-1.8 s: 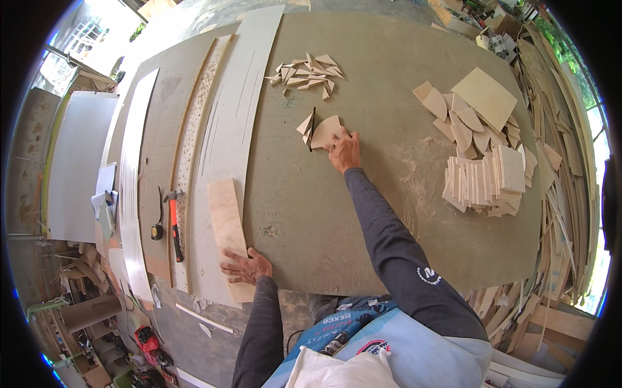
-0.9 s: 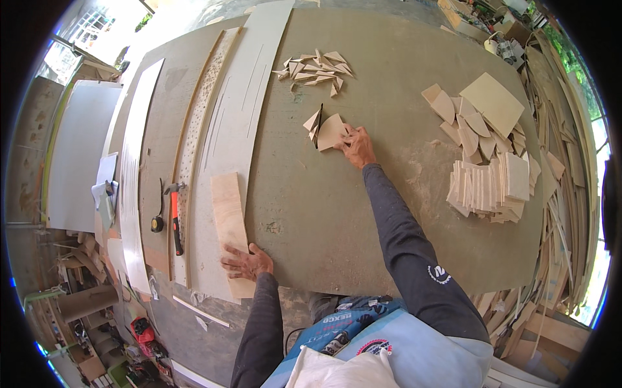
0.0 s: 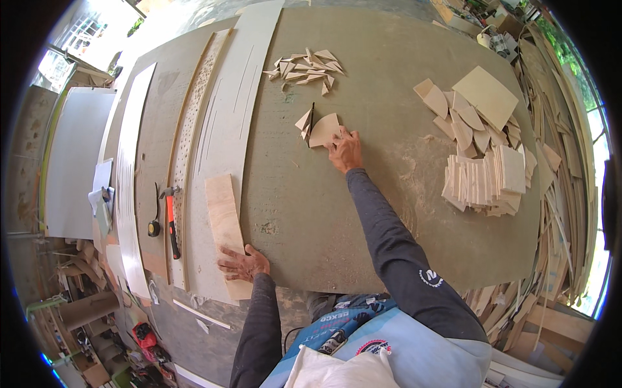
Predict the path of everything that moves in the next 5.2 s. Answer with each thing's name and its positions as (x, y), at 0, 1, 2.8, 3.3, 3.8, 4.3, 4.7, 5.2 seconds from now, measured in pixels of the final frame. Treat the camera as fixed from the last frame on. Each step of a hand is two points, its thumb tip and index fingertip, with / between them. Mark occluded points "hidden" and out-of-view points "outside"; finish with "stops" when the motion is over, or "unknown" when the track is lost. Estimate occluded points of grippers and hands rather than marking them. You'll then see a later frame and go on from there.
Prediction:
long rectangular plywood strip: (224, 228) (224, 228) (224, 228) (224, 228) (231, 234) (255, 225) (267, 196) (271, 196)
square plywood piece: (513, 169) (513, 169) (513, 169) (513, 169) (505, 156) (521, 225) (484, 260) (474, 272)
right hand: (328, 144)/(329, 142) (329, 139)/(329, 137) (412, 220)/(417, 222) (516, 189)/(529, 171) (502, 175)/(503, 134) (505, 232)/(531, 212) (468, 264)/(494, 250) (460, 275)/(482, 266)

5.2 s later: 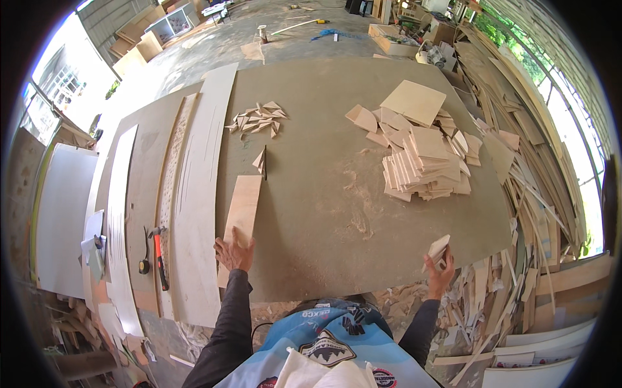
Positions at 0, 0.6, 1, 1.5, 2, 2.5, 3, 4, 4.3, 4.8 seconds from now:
long rectangular plywood strip: (240, 225) (239, 190) (207, 146) (224, 208) (223, 316) (193, 316) (217, 238) stops
square plywood piece: (438, 249) (426, 246) (427, 254) (407, 244) (382, 237) (315, 218) (292, 200) (285, 191) (284, 188) (281, 187)
small triangular plywood offcuts: (259, 162) (259, 139) hidden hidden hidden hidden hidden hidden hidden hidden
left hand: (253, 242)/(232, 228) (251, 204)/(232, 191) (220, 151)/(203, 153) (228, 226)/(212, 211) (233, 351)/(213, 327) (214, 348)/(189, 334) (236, 252)/(212, 251) (239, 256)/(214, 256) stops
right hand: (426, 256)/(448, 244) (413, 254)/(435, 243) (414, 259)/(435, 253) (396, 252)/(418, 243) (372, 251)/(394, 231) (308, 234)/(324, 208) (289, 212)/(303, 186) (291, 207)/(289, 182) (292, 202)/(288, 179) (289, 202)/(286, 179)

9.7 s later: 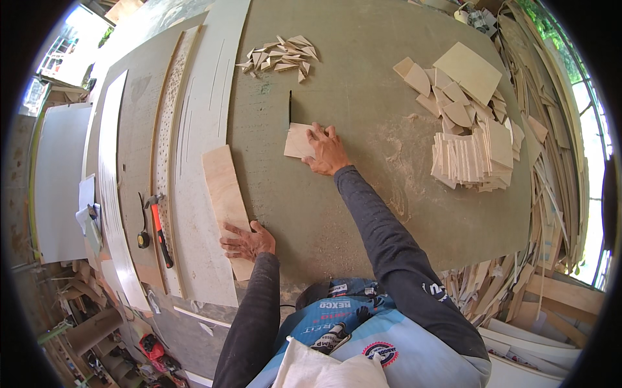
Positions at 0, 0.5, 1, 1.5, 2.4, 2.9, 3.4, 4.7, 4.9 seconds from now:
square plywood piece: (302, 142) (302, 141) (302, 139) (302, 139) (301, 137) (301, 135) (301, 133) (303, 122) (302, 121)
right hand: (307, 161)/(311, 132) (306, 160)/(310, 132) (304, 157)/(310, 131) (310, 157)/(313, 130) (309, 156)/(311, 130) (308, 155)/(311, 129) (309, 152)/(311, 126) (309, 141)/(312, 116) (308, 140)/(311, 115)

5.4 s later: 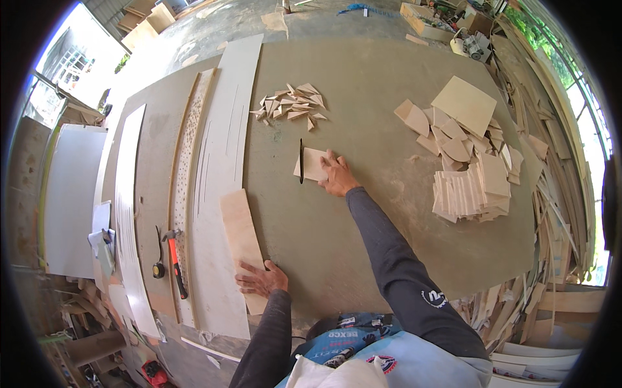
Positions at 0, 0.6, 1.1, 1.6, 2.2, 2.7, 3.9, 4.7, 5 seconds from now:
square plywood piece: (315, 165) (316, 183) (316, 182) (316, 183) (315, 181) stops
right hand: (321, 183)/(322, 159) (324, 203)/(321, 178) (323, 202)/(321, 178) (323, 203)/(321, 179) (320, 199)/(321, 177) (319, 202)/(321, 180) (316, 199)/(319, 179) stops

